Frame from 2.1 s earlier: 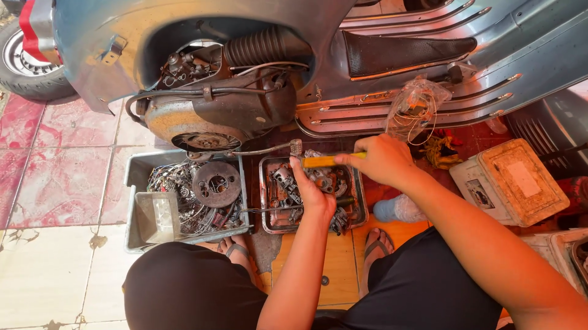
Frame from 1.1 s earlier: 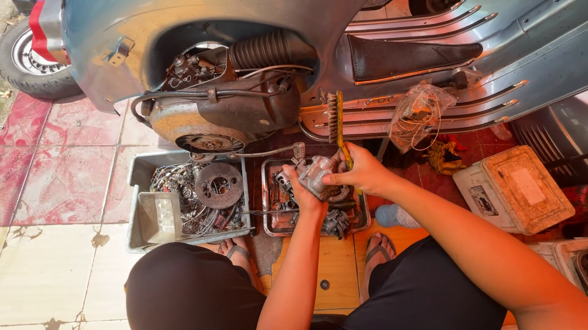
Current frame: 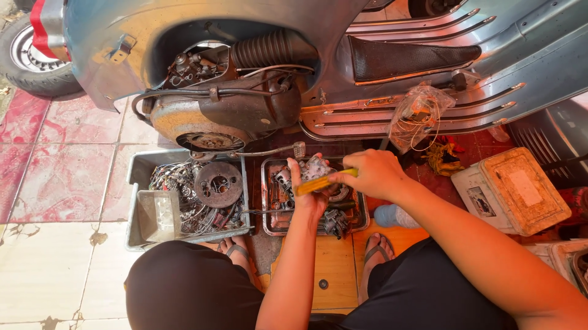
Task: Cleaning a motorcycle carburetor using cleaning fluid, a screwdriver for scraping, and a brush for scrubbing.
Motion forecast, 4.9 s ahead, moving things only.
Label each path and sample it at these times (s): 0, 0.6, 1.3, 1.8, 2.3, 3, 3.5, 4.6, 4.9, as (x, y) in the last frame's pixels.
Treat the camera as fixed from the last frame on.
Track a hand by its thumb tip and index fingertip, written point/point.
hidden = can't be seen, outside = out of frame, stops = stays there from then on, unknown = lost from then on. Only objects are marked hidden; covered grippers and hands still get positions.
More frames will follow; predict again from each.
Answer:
yellow-handled scrub brush: (338, 176) (357, 158) (351, 180) (345, 175) (355, 162) (370, 146) (363, 157) (382, 150) (362, 172)
grey metal carburetor body: (315, 173) (317, 178) (303, 180) (300, 178) (310, 175) (314, 178) (323, 185) (327, 189) (324, 183)
left hand: (288, 161)/(318, 155) (293, 163)/(325, 155) (275, 181)/(299, 163) (276, 177)/(302, 163) (287, 168)/(312, 165) (291, 164)/(318, 155) (297, 165)/(335, 160) (301, 168)/(339, 173) (297, 165)/(328, 167)
right hand: (329, 177)/(355, 178) (346, 162)/(372, 165) (346, 178)/(363, 185) (344, 172)/(356, 179) (348, 164)/(361, 159) (366, 145)/(379, 149) (356, 159)/(370, 157) (379, 157)/(389, 159) (367, 179)/(372, 180)

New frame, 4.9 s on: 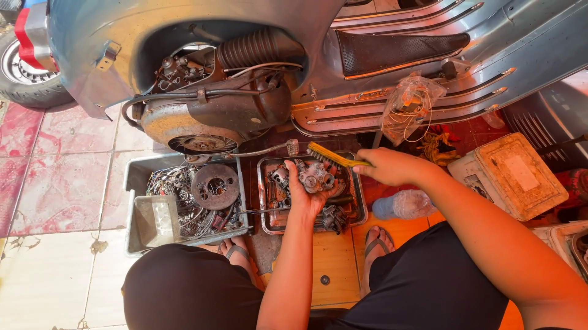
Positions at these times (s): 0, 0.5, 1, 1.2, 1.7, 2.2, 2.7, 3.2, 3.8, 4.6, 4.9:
yellow-handled scrub brush: (350, 163) (344, 164) (332, 170) (335, 164) (332, 172) (326, 181) (329, 174) (331, 163) (339, 155) (346, 163) (351, 156)
grey metal carburetor body: (315, 177) (316, 172) (311, 169) (314, 169) (311, 172) (307, 173) (316, 175) (319, 173) (289, 172) (319, 181) (319, 184)
left hand: (287, 161)/(319, 161) (287, 155)/(315, 158) (293, 157)/(306, 159) (299, 162)/(308, 164) (295, 164)/(306, 164) (294, 166)/(305, 166) (310, 168)/(313, 171) (311, 166)/(311, 172) (275, 163)/(295, 160) (306, 170)/(320, 172) (308, 169)/(319, 172)
right hand: (355, 170)/(361, 171) (343, 170)/(336, 155) (337, 182)/(324, 167) (337, 171)/(327, 154) (344, 184)/(327, 163) (338, 196)/(319, 172) (335, 190)/(321, 165) (334, 179)/(324, 154) (341, 162)/(339, 157) (339, 172)/(352, 165) (344, 165)/(352, 152)

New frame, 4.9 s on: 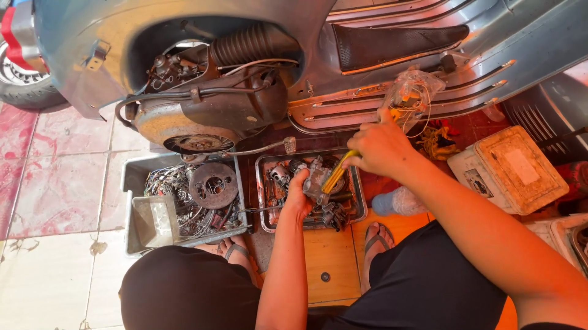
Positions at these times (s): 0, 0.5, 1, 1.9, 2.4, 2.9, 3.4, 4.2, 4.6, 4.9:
yellow-handled scrub brush: (350, 156) (356, 156) (355, 153) (341, 160) (350, 146) (344, 154) (339, 166) (355, 159) (357, 180) (351, 158)
grey metal carburetor body: (319, 183) (309, 179) (307, 181) (295, 178) (298, 182) (300, 184) (298, 183) (300, 189) (296, 182) (291, 167)
left hand: (308, 169)/(318, 172) (300, 169)/(318, 165) (302, 169)/(325, 175) (297, 169)/(308, 163) (304, 170)/(310, 166) (305, 174)/(310, 169) (302, 172)/(309, 168) (291, 181)/(306, 165) (273, 167)/(299, 163) (287, 167)/(302, 162)
right hand: (344, 165)/(351, 152) (351, 162)/(362, 152) (346, 159)/(362, 155) (330, 171)/(349, 158) (341, 153)/(361, 147) (332, 165)/(352, 159) (329, 174)/(347, 160) (349, 163)/(367, 163) (357, 187)/(364, 184) (348, 164)/(355, 165)

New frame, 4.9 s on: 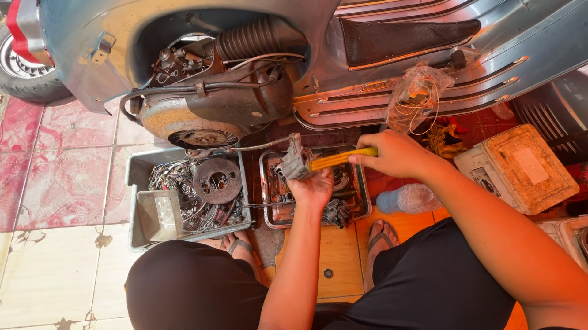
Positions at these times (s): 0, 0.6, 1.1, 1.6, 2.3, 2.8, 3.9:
yellow-handled scrub brush: (356, 154) (364, 144) (355, 162) (357, 174) (354, 153) (359, 155) (363, 150)
grey metal carburetor body: (295, 161) (310, 175) (306, 196) (309, 209) (311, 185) (312, 176) (328, 165)
left hand: (291, 162)/(305, 157) (314, 162)/(326, 164) (302, 175)/(315, 176) (304, 198)/(319, 200) (299, 171)/(315, 166) (299, 168)/(310, 160) (308, 157)/(326, 156)
right hand: (353, 159)/(361, 161) (362, 147)/(368, 149) (358, 172)/(362, 162) (355, 183)/(362, 175) (357, 153)/(357, 158) (358, 155)/(363, 157) (358, 156)/(378, 154)

